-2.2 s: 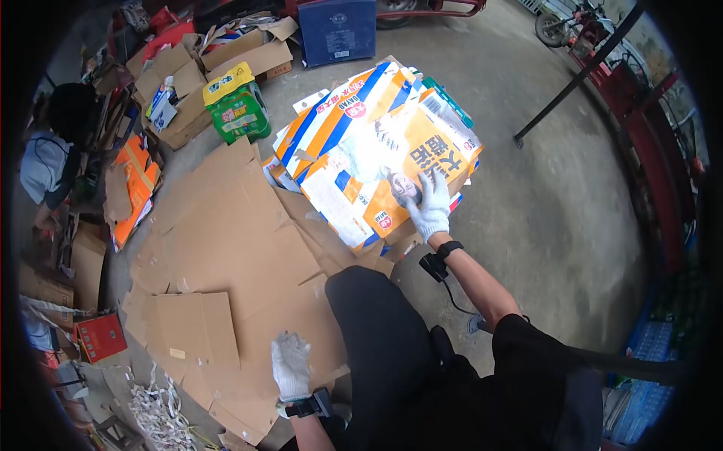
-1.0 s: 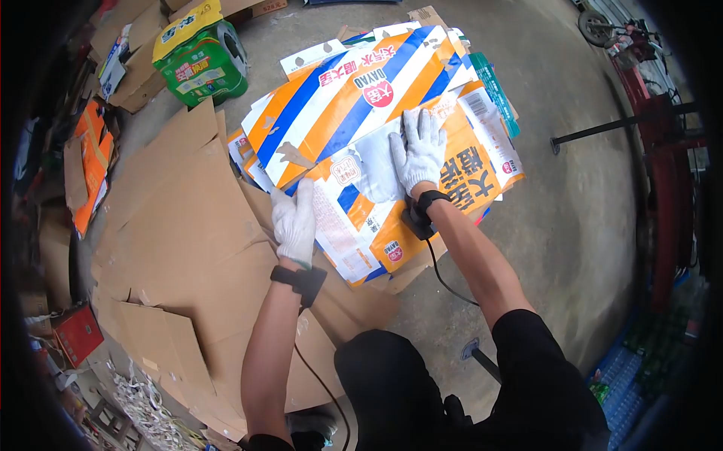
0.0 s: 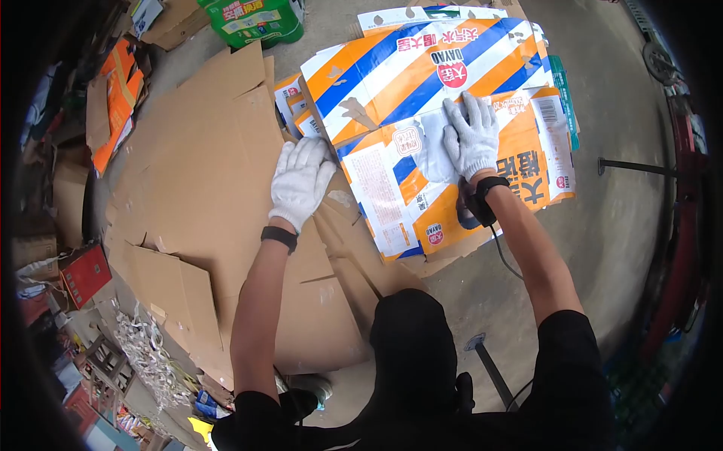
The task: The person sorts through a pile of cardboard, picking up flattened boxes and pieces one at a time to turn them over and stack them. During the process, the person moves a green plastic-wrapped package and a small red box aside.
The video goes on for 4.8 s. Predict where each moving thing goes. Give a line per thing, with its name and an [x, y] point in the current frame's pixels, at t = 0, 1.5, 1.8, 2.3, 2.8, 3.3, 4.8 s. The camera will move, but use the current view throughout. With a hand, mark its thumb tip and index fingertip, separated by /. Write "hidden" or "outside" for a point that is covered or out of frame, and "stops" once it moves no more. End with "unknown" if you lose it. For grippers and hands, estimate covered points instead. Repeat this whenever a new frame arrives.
small flattened brown box with red tape: [172, 297] [172, 297] [172, 297] [172, 297] [172, 297] [172, 297] [127, 267]
stack of flattened orange, blue and white boxes: [435, 130] [438, 141] [438, 143] [441, 145] [439, 147] [439, 132] [448, 126]
pile of flattened brown cardboard: [345, 254] [345, 254] [356, 324] [357, 323] [319, 331] [297, 343] [241, 326]
left hand: [334, 168]/[321, 144] [361, 285]/[333, 262] [372, 292]/[346, 264] [395, 269]/[377, 250] [350, 305]/[342, 303] [368, 357]/[367, 333] [141, 313]/[130, 305]
right hand: [451, 129]/[449, 102] [448, 122]/[448, 98] [450, 121]/[450, 98] [448, 122]/[450, 97] [449, 120]/[453, 97] [447, 122]/[465, 96] [250, 270]/[261, 231]

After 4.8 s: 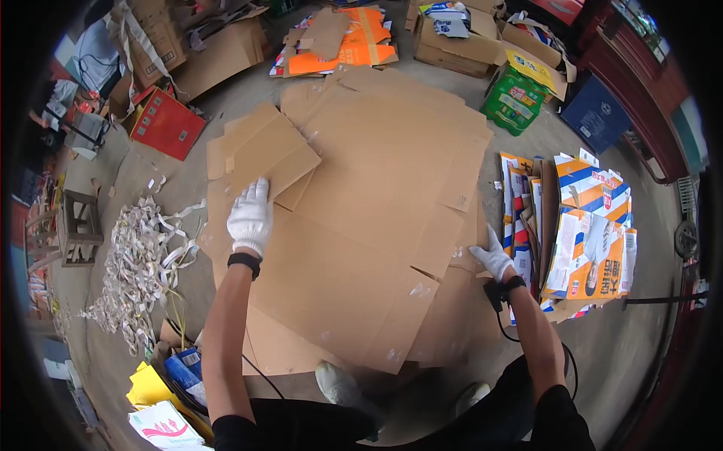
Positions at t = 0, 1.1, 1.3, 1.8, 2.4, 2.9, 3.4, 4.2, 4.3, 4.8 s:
small flattened brown box with red tape: [269, 156] [355, 209] stops
pile of flattened brown cardboard: [452, 288] [425, 295] [300, 172] stops
left hand: [269, 202]/[260, 182] [345, 386]/[332, 374] [362, 387]/[352, 376] outside unknown
right hand: [470, 248]/[483, 228] [435, 299]/[440, 280] [431, 299]/[434, 284] [550, 370]/[546, 357] unknown

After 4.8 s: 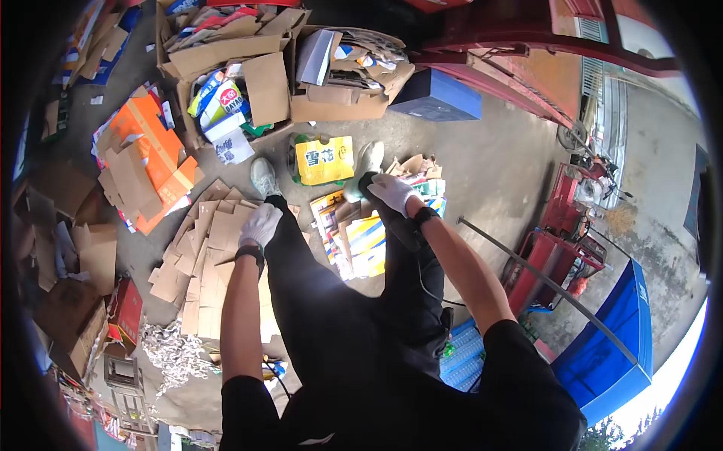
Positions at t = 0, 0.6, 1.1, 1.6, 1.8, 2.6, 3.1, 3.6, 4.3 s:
green bottle pack with yellow cardboard top: [323, 159] [319, 161] [315, 171] [314, 174] [315, 176] [342, 215] [271, 306] [256, 418] [311, 434]
left hand: [281, 213]/[276, 211] [307, 150]/[296, 149] [290, 156]/[281, 159] [288, 162]/[283, 154] [289, 162]/[285, 160] [316, 305]/[289, 282] [282, 398]/[286, 367] [299, 444]/[290, 417] [349, 443]/[347, 433]
right hand: [370, 187]/[372, 184] [342, 159]/[344, 158] [351, 157]/[342, 166] [341, 169]/[338, 161] [341, 176]/[340, 166] [394, 189]/[357, 167] [266, 246]/[262, 245] [217, 423]/[226, 418] [277, 431]/[279, 426]

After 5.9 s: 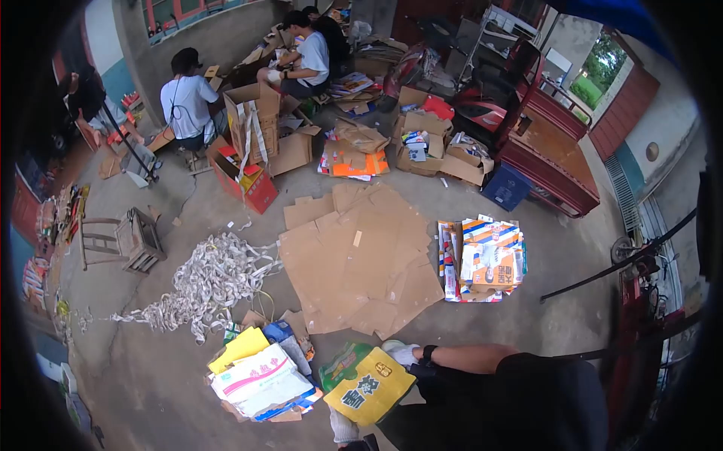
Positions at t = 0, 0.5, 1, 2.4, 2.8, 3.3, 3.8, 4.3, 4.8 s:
green bottle pack with yellow cardboard top: [365, 382] [401, 373] [406, 378] [401, 364] stops
left hand: [330, 399]/[342, 389] [377, 378]/[381, 377] [391, 389]/[389, 384] [378, 342]/[378, 347] [397, 317]/[397, 314] [372, 299]/[374, 302] [381, 301]/[383, 304] [357, 286]/[340, 280] [366, 282]/[355, 286]
right hand: [390, 368]/[383, 362] [423, 368]/[419, 362] [427, 379]/[422, 373] [442, 319]/[441, 322] [422, 290]/[420, 296] [389, 298]/[387, 301] [394, 301]/[391, 301] [400, 302]/[402, 298] [403, 298]/[407, 295]

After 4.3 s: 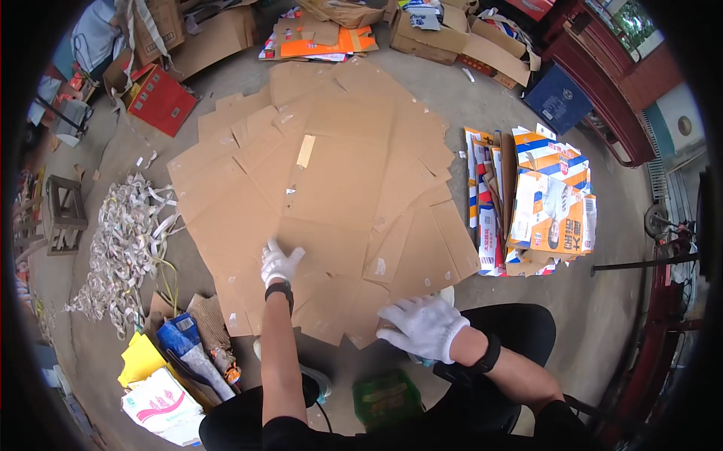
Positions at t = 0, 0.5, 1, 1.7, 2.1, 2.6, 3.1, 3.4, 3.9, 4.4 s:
small flattened brown box with red tape: [341, 175] [344, 183] [395, 176] [355, 194] [348, 172] [383, 181] [522, 219] [613, 282] [544, 350] [535, 334]
left hand: [302, 254]/[269, 240] [316, 250]/[299, 254] [380, 348]/[368, 339] [299, 372]/[280, 354] [313, 378]/[287, 348] [341, 418]/[312, 384] [495, 386]/[543, 375] [325, 369]/[332, 354] [268, 314]/[259, 292] [247, 323]/[243, 309]
right hand: [385, 336]/[393, 320] [397, 319]/[408, 305] [456, 276]/[431, 231] [450, 329]/[426, 314] [436, 327]/[416, 308] [446, 292]/[462, 242] [588, 292]/[575, 261] [614, 317]/[611, 299] [550, 358]/[547, 358] [499, 378]/[509, 369]

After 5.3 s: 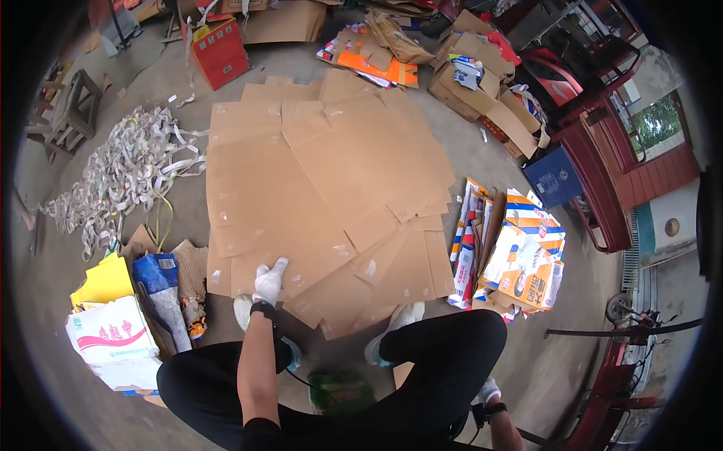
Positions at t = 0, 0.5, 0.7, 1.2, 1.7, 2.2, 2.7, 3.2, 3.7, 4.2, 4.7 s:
large flattened orange and red box with brown inside: [316, 186] [344, 153] [315, 170] [294, 163] [357, 163] [510, 337] [471, 430] [330, 279] [326, 261] [370, 242] [322, 236]
left hand: [283, 258]/[275, 268] [240, 178]/[235, 174] [220, 200]/[216, 198] [235, 216]/[221, 222] [256, 197]/[235, 205] [257, 343]/[260, 307] [312, 348]/[281, 345] [374, 325]/[364, 322] [244, 272]/[242, 267] [262, 255]/[248, 230] [285, 253]/[259, 228]
right hand: [471, 381]/[471, 374] [572, 307]/[570, 287] [551, 310]/[551, 290] [506, 291]/[505, 274] [494, 352]/[495, 324] [363, 308]/[374, 259] [294, 370]/[285, 330] [338, 285]/[342, 269] [387, 282]/[379, 255] [466, 258]/[457, 235] [361, 252]/[357, 239]

